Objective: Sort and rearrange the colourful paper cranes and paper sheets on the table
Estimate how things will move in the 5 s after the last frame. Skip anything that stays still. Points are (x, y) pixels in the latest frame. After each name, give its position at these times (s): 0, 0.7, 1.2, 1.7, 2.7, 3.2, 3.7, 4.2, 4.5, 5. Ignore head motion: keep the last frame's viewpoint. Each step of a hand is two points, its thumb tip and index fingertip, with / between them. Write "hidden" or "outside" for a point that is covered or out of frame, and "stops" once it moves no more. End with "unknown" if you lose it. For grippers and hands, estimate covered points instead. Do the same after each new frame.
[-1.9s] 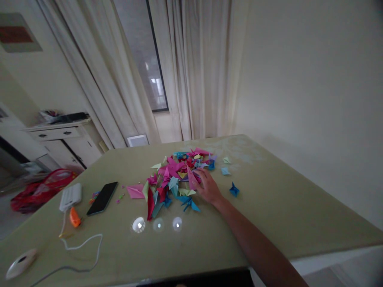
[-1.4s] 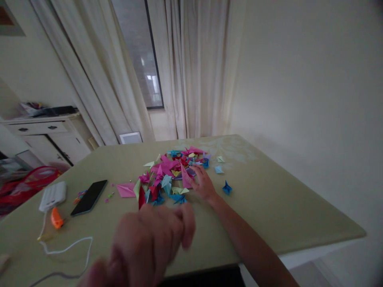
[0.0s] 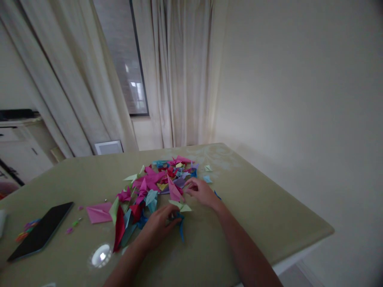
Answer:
pale green paper crane: (181, 206) (180, 204) (164, 190) (173, 197) (180, 191) (180, 192) (180, 194) (178, 196) (179, 195) (178, 192)
blue paper crane: (180, 222) (179, 215) (168, 208) (175, 213) (173, 211) (178, 212) (178, 211) (182, 210) (182, 210) (179, 207)
small dark blue origami: (217, 196) (203, 208) (169, 242) (164, 243) stops
left hand: (177, 218)/(179, 213) (175, 209)/(177, 211) (162, 202)/(164, 200) (171, 206)/(173, 205) (170, 203)/(171, 204) (174, 206)/(174, 202) (176, 208)/(177, 210) (176, 210)/(177, 212) (175, 209)/(176, 211) (170, 204)/(172, 204)
right hand: (187, 191)/(187, 187) (197, 198)/(194, 193) (168, 229)/(165, 224) (177, 189)/(175, 187) (182, 187)/(185, 188) (182, 188)/(184, 188) (181, 190)/(182, 191) (178, 193)/(180, 192) stops

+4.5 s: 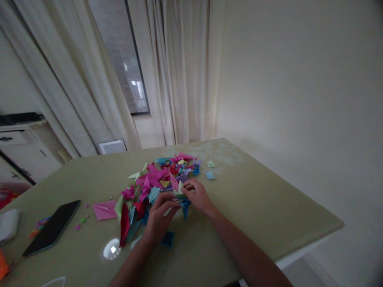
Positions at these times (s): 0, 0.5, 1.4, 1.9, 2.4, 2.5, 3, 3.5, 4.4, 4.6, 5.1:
pale green paper crane: (180, 191) (180, 189) (184, 183) (183, 184) (178, 187) (177, 187) (176, 189) (176, 186) (181, 181) (207, 177) (240, 193)
blue paper crane: (185, 206) (181, 203) (180, 201) (180, 200) (174, 202) (172, 203) (173, 203) (173, 199) (170, 192) (197, 185) (231, 204)
left hand: (177, 205)/(179, 207) (173, 201)/(175, 200) (174, 202)/(175, 203) (173, 202)/(174, 203) (169, 199)/(170, 199) (168, 198)/(169, 198) (172, 198)/(167, 190) (174, 199)/(170, 186) (173, 198)/(171, 185) (159, 195)/(159, 188) (154, 202)/(160, 199)
right hand: (181, 189)/(182, 188) (179, 190)/(181, 189) (185, 183)/(187, 185) (184, 184)/(186, 186) (178, 194)/(179, 191) (175, 200)/(177, 192) (176, 198)/(177, 196) (177, 195)/(179, 193) (183, 189)/(185, 188) (206, 184)/(209, 185) (239, 199)/(240, 197)

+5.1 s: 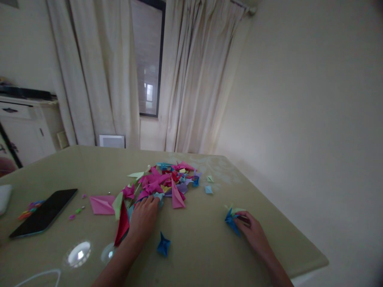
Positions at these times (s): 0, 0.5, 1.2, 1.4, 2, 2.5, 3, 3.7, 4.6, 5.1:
pink paper airplane: (177, 197) (177, 197) (177, 197) (182, 197) (187, 200) (185, 200) (185, 204) (192, 214) (186, 251) (186, 251)
small dark blue origami: (163, 245) (163, 245) (163, 245) (163, 245) (163, 245) (163, 245) (163, 245) (170, 226) (192, 201) (205, 198)
light blue paper crane: (159, 197) (170, 194) (220, 217) (225, 223) (228, 220) stops
left hand: (153, 205)/(159, 203) (166, 196)/(165, 195) (171, 200)/(172, 194) (175, 202)/(177, 190) (181, 199)/(182, 196) (175, 205)/(177, 198) (173, 202)/(172, 202) (169, 220)/(172, 220) (171, 206)/(175, 201) (152, 204)/(162, 202)
right hand: (235, 218)/(236, 216) (201, 207)/(200, 199) (221, 219)/(218, 213) (228, 226)/(223, 218) (196, 211)/(192, 202) (186, 207)/(180, 201) (186, 205)/(180, 201) (195, 217)/(195, 216) (192, 205)/(190, 196) (204, 193)/(202, 188)

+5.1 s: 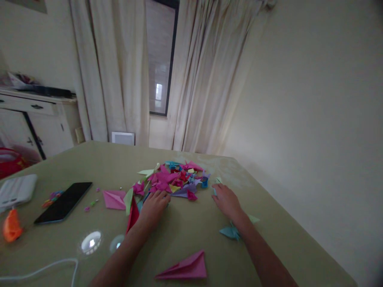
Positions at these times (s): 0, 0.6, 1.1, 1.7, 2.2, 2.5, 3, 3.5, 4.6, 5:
small dark blue origami: (217, 201) (230, 200) stops
teal paper airplane: (141, 206) (176, 195) (199, 235) (203, 234) (202, 235) (198, 235) stops
purple paper airplane: (184, 191) (184, 191) (185, 191) (193, 193) (196, 194) (199, 209) (191, 267) stops
small magenta origami: (191, 195) (207, 188) (220, 192) stops
small blue origami: hidden hidden (159, 223) (159, 223) (159, 223) (159, 223) (162, 215) (181, 212) (228, 201) (228, 201)
small red origami: hidden hidden (153, 211) (153, 211) (153, 211) hidden hidden hidden (190, 212) (205, 199)
left hand: (161, 202)/(170, 201) (166, 196)/(172, 195) (193, 230)/(202, 226) (195, 258)/(206, 234) (190, 225)/(187, 228) (163, 207)/(158, 208) (164, 204)/(164, 206) (181, 204)/(179, 203) (186, 209)/(185, 212) (174, 202)/(175, 201)
right hand: (214, 196)/(212, 189) (207, 194)/(202, 191) (196, 191)/(191, 181) (204, 190)/(200, 189) (206, 191)/(204, 192) (213, 203)/(210, 204) (209, 265)/(202, 264) (195, 231)/(194, 218) (189, 208)/(189, 204) (204, 199)/(202, 198)

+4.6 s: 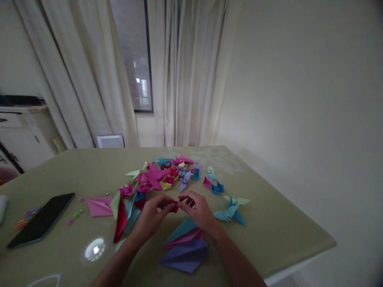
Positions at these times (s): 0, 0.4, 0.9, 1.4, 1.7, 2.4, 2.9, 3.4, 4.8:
small red origami: (176, 206) (190, 191) (202, 188) stops
small red origami: (141, 204) (147, 201) (153, 197) (178, 201) (206, 188) (209, 187) stops
magenta paper crane: (154, 183) (154, 183) (154, 183) (154, 183) (154, 183) (156, 186) (160, 195) (189, 192) (225, 206)
small blue origami: (139, 196) hidden hidden hidden hidden hidden hidden hidden (178, 204)
left hand: (175, 203)/(175, 206) (162, 198)/(165, 197) (150, 197)/(155, 197) (168, 201)/(171, 199) (153, 202)/(157, 193) (158, 197)/(159, 197) (160, 198)/(163, 200) (169, 198)/(169, 186) (174, 204)/(176, 204)
right hand: (178, 202)/(178, 199) (192, 191)/(191, 190) (182, 199)/(181, 197) (184, 200)/(183, 200) (201, 186)/(205, 176) (185, 198)/(182, 200) (182, 200)/(180, 196) (195, 194)/(192, 195) (181, 201)/(181, 204)

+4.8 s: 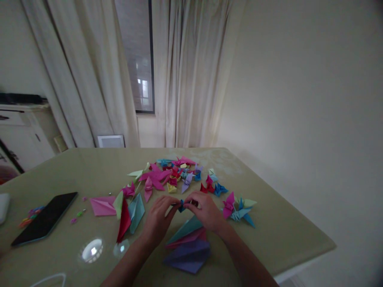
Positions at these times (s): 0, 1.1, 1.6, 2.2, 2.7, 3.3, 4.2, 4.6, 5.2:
small blue origami: (181, 205) (204, 181) stops
lavender paper crane: (187, 182) (231, 187) (230, 196) stops
teal paper airplane: (136, 212) (141, 196) (158, 191) (177, 199) (179, 195) (189, 219) (188, 238) stops
pink paper crane: (148, 188) (148, 188) (148, 188) (148, 188) (148, 188) (151, 190) (187, 200) (230, 173) (232, 195)
left hand: (177, 204)/(179, 204) (134, 206)/(143, 200) (150, 193)/(156, 185) (176, 200)/(174, 196) (179, 201)/(179, 193) (153, 198)/(157, 187) (177, 206)/(184, 200) (173, 202)/(179, 196) (145, 188)/(147, 181)
right hand: (184, 202)/(184, 205) (235, 186)/(231, 186) (231, 192)/(230, 192) (182, 199)/(179, 188) (180, 205)/(180, 194) (188, 218)/(190, 213) (180, 210)/(181, 191) (223, 177)/(226, 170) (226, 185)/(231, 196)

